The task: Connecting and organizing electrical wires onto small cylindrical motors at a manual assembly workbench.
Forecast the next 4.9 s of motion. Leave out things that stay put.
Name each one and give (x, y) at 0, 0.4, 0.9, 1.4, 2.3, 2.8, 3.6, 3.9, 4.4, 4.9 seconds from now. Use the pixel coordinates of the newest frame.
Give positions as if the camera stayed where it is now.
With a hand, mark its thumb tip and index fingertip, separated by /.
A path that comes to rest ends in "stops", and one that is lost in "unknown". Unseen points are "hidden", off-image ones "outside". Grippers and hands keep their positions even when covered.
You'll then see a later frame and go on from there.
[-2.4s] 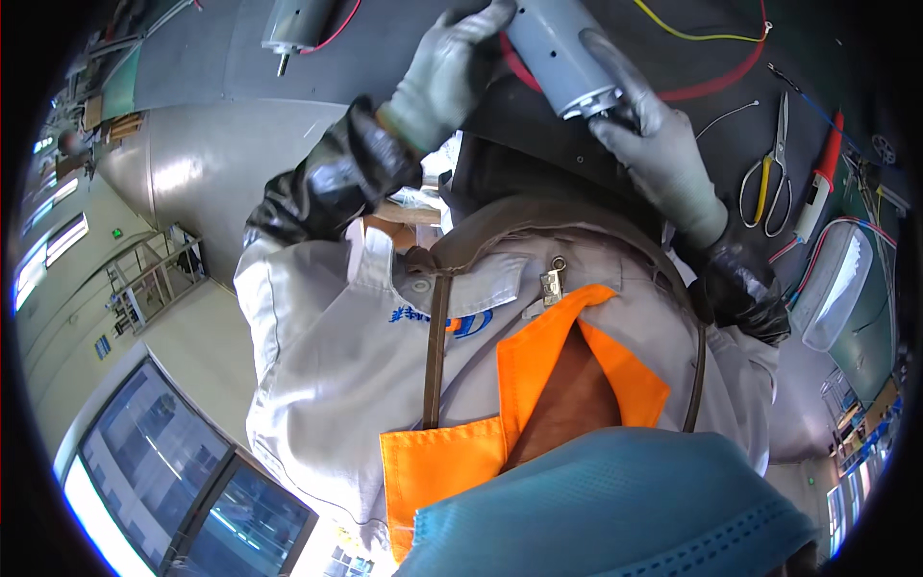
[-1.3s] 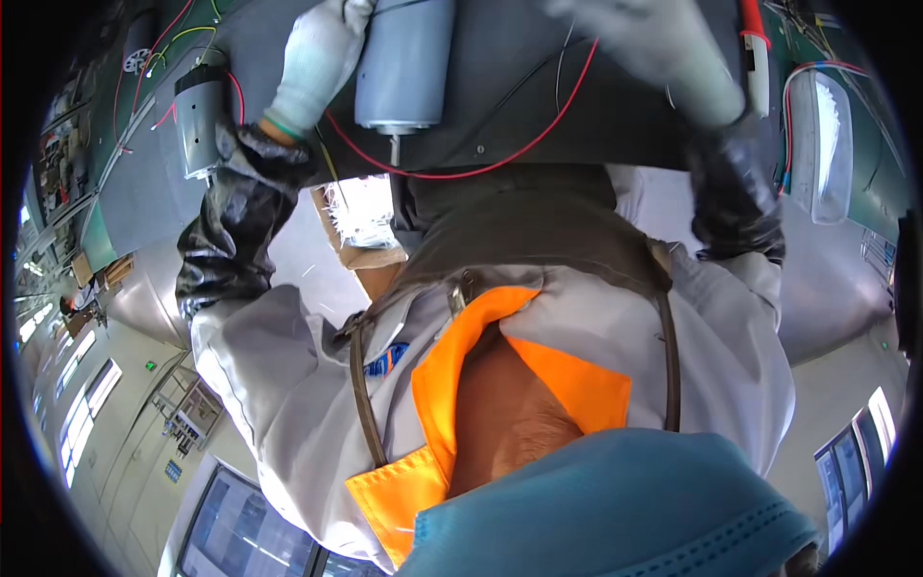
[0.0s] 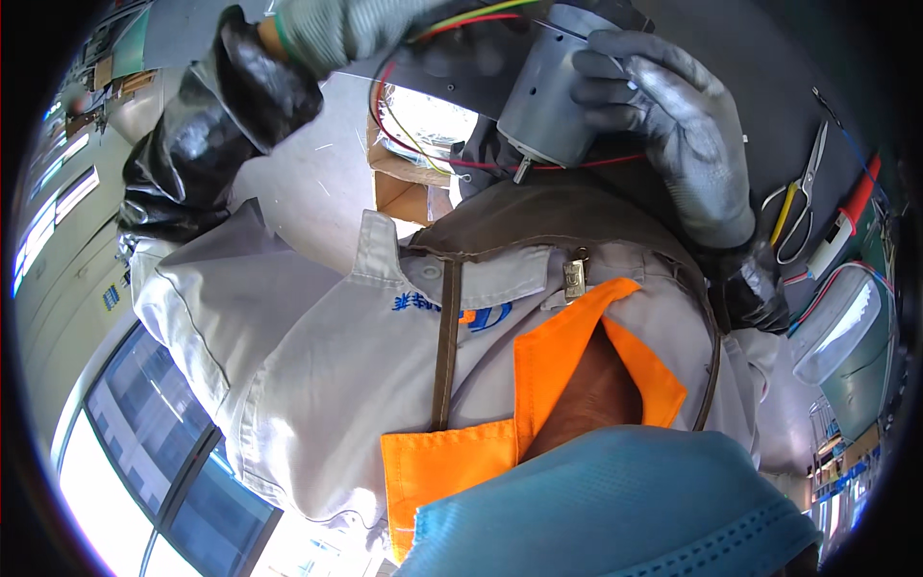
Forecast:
grey cylindrical motor with wires: (558, 89) (576, 103) (590, 111) (612, 137) (616, 129) (621, 123) (602, 112) (601, 133) (592, 107) (586, 111)
scissors with yellow handle: (798, 195) (798, 195) (798, 195) (798, 195) (798, 195) (798, 195) (798, 195) (798, 195) (808, 214) (803, 233)
white zip tie: (623, 72) (606, 31) (666, 17) (680, 35) (697, 77) (689, 88) (686, 33) (684, 35) (679, 40) (674, 46)
left hand: outside/(538, 14) (569, 8)/(576, 9) (613, 24)/(620, 8) (650, 45)/(663, 1) (647, 72)/(651, 53) (644, 61)/(651, 40) (644, 66)/(636, 41) (617, 99)/(649, 73) (668, 40)/(677, 20) outside
right hand: (646, 71)/(602, 51) (641, 71)/(628, 39) (689, 25)/outside (701, 50)/(693, 26) (684, 97)/(688, 33) (655, 100)/(659, 27) (727, 27)/(688, 9) outside (781, 244)/(811, 230) (775, 276)/(806, 235)

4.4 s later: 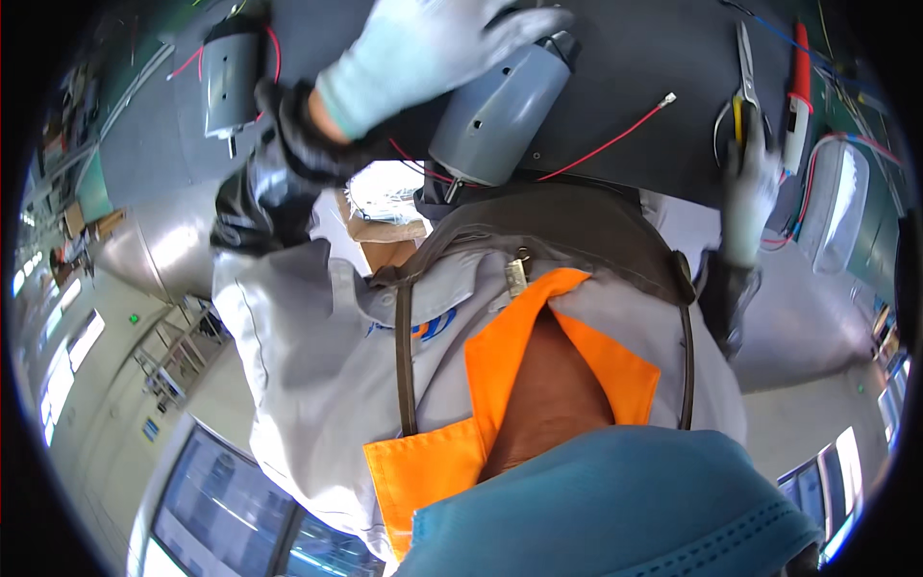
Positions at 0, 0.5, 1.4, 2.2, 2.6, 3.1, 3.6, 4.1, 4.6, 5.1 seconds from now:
scissors with yellow handle: (746, 98) (747, 116) (735, 81) stops
red and white test probe: (798, 98) (798, 98) (798, 98) (798, 98) (798, 98) (798, 98) (798, 98) (798, 98) (798, 98) (737, 15)
blue test cable with clip: (736, 7) (736, 7) (736, 7) (736, 7) (633, 98) (659, 96) (653, 95) (643, 95) (600, 72) (601, 38)
white zip tie: (532, 15) (526, 23) (518, 27) hidden hidden hidden hidden hidden hidden hidden
left hand: (531, 19)/outside outside (426, 177)/(403, 47) (339, 99)/(367, 89) (455, 107)/(484, 99) (520, 4)/outside (522, 12)/outside (517, 19)/outside (473, 1)/outside outside
right hand: (737, 140)/(756, 111) (741, 171)/(751, 117) (616, 104)/(610, 76) (796, 72)/(795, 56) (582, 99)/(553, 64) (610, 58)/outside (604, 53)/outside (598, 48)/outside (581, 53)/outside (762, 60)/(768, 30)

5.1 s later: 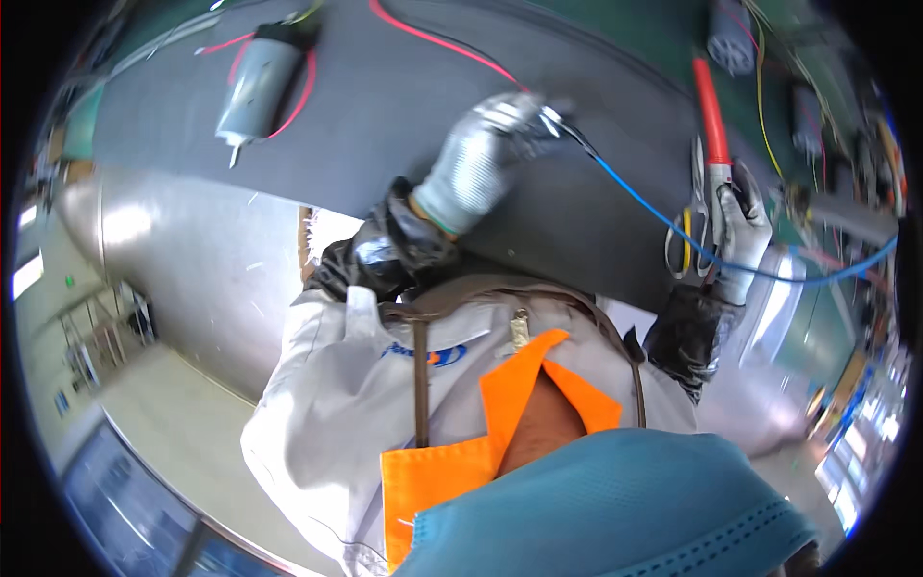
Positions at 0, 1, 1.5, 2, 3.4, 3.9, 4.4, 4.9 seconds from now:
grey cylindrical motor with wires: hidden (731, 28) (731, 28) hidden (483, 180) (482, 194) (539, 209) (534, 218)
red and white test probe: (714, 144) (740, 183) (758, 221) stops
blue test cable with clip: (594, 156) (590, 161) (731, 158) stops
left hand: (519, 103)/(540, 96) (522, 90)/(555, 95) (187, 38)/(162, 46) (542, 33)/outside (469, 104)/(436, 116) (424, 124)/(418, 117) (521, 136)/(512, 121) (514, 133)/(488, 155)
right hand: (725, 187)/(738, 161) (749, 222)/(764, 200) (703, 163)/(716, 157) (703, 33)/(726, 20) (348, 333)/(347, 325) (619, 243)/(604, 211) (786, 270)/(791, 269) (836, 306)/(844, 285)

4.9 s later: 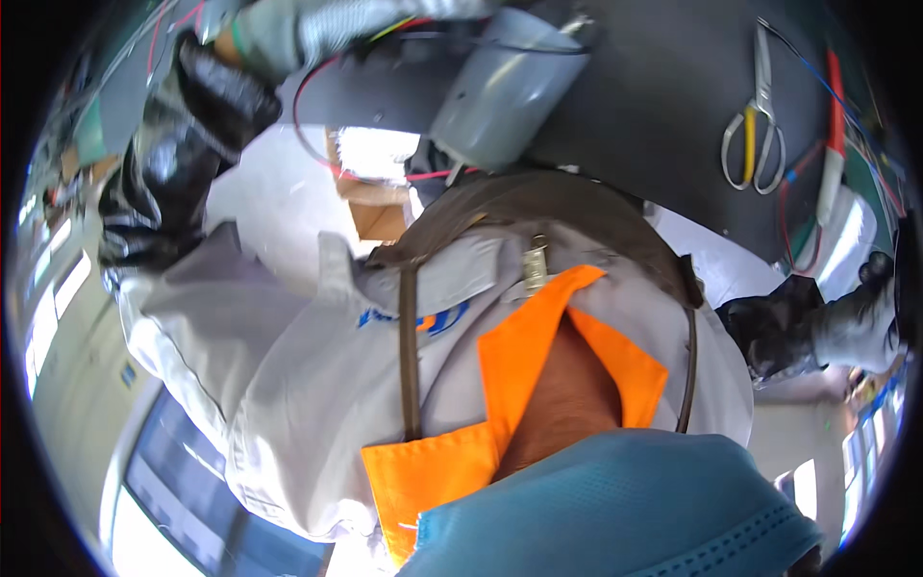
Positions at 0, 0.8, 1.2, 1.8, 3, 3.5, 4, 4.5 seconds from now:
grey cylindrical motor with wires: (508, 92) (482, 96) (506, 94) (526, 106) (533, 104) (532, 97) (528, 97) (520, 91)
scissors with yellow handle: (759, 110) (759, 110) (759, 110) (759, 110) (759, 110) (727, 176) (658, 105) (706, 98)
white zip tie: hidden (493, 29) outside (584, 11) (621, 8) (603, 26) (594, 17) (591, 19)
left hand: (474, 3)/(461, 34) (466, 17)/(478, 8) (511, 18)/(521, 1) (544, 22)/outside (550, 68)/(537, 33) outside outside (489, 114)/(498, 23)

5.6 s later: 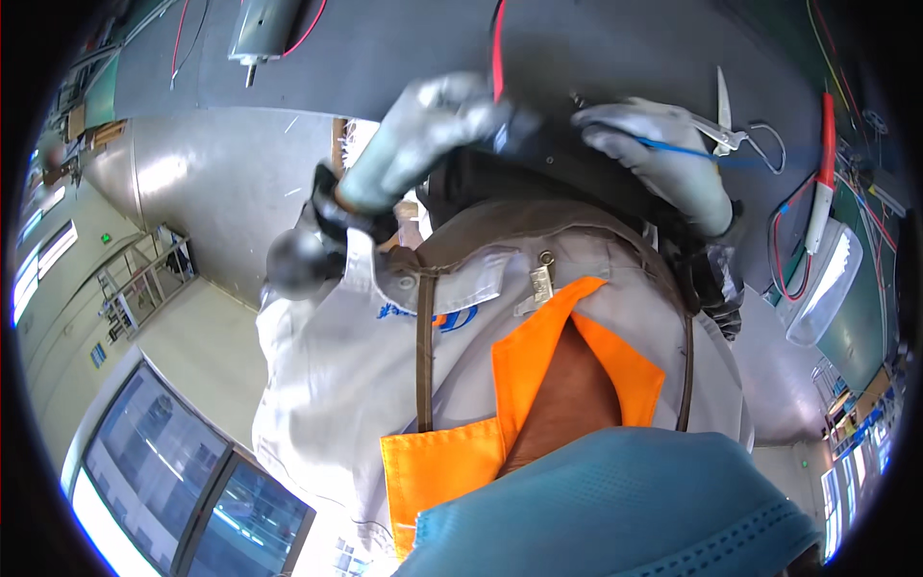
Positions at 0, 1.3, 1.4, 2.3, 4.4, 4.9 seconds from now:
red and white test probe: (824, 173) (831, 182) (824, 178) (676, 22) hidden (816, 188)
blue test cable with clip: (642, 141) (676, 73) (676, 62) (660, 24) hidden hidden
left hand: (498, 119)/(512, 120) outside (577, 2)/outside outside (625, 125)/(679, 105) (701, 92)/(699, 90)
right hand: (599, 143)/(583, 115) (778, 143)/(793, 119) (815, 193)/(831, 195) (722, 64)/(710, 27) unknown

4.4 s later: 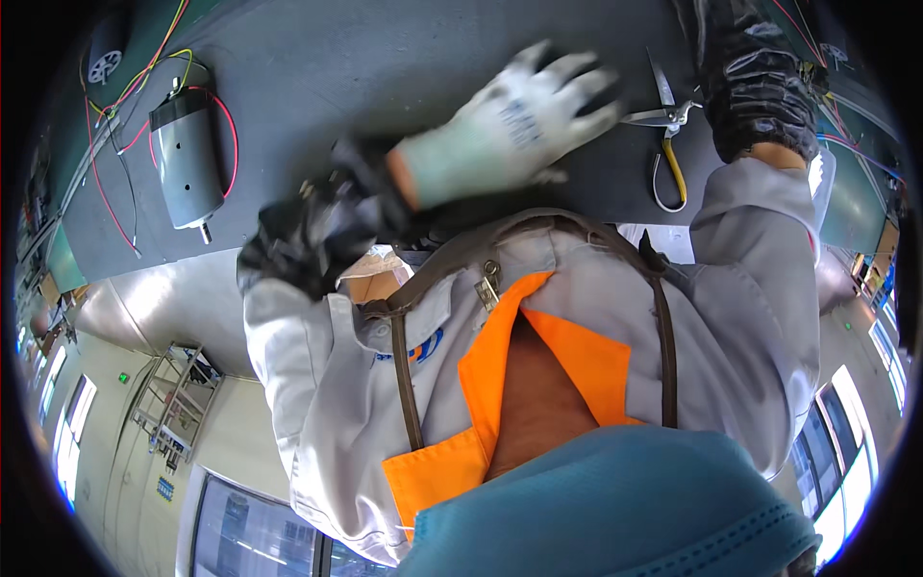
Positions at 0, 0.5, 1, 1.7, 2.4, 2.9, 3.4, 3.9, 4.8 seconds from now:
grey cylindrical motor with wires: hidden hidden (480, 101) (460, 90) (500, 170) (464, 195) (461, 198) (484, 190) (497, 196)
white zip tie: hidden hidden hidden hidden hidden (519, 150) (425, 163) (525, 76) (543, 82)
left hand: (568, 145)/(615, 107) (633, 80)/(630, 79) (445, 69)/(414, 3) (430, 31)/(400, 46) (489, 104)/(451, 96) (448, 114)/(406, 162) (439, 112)/(436, 143) (472, 105)/(475, 89) (510, 100)/(515, 85)

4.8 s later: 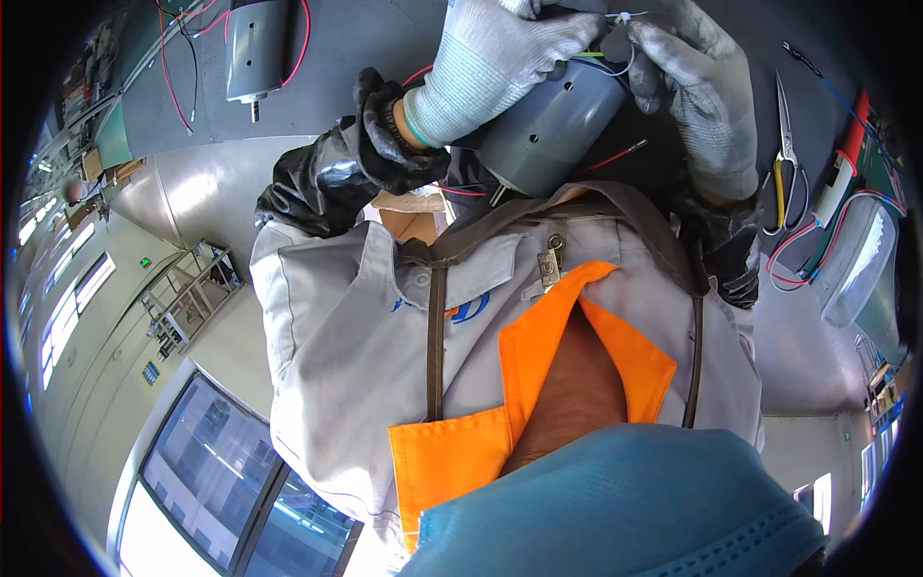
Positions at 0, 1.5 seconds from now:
grey cylindrical motor with wires: (555, 121) (562, 144)
left hand: (587, 28)/(595, 17) (588, 89)/(621, 76)
right hand: (644, 27)/outside outside

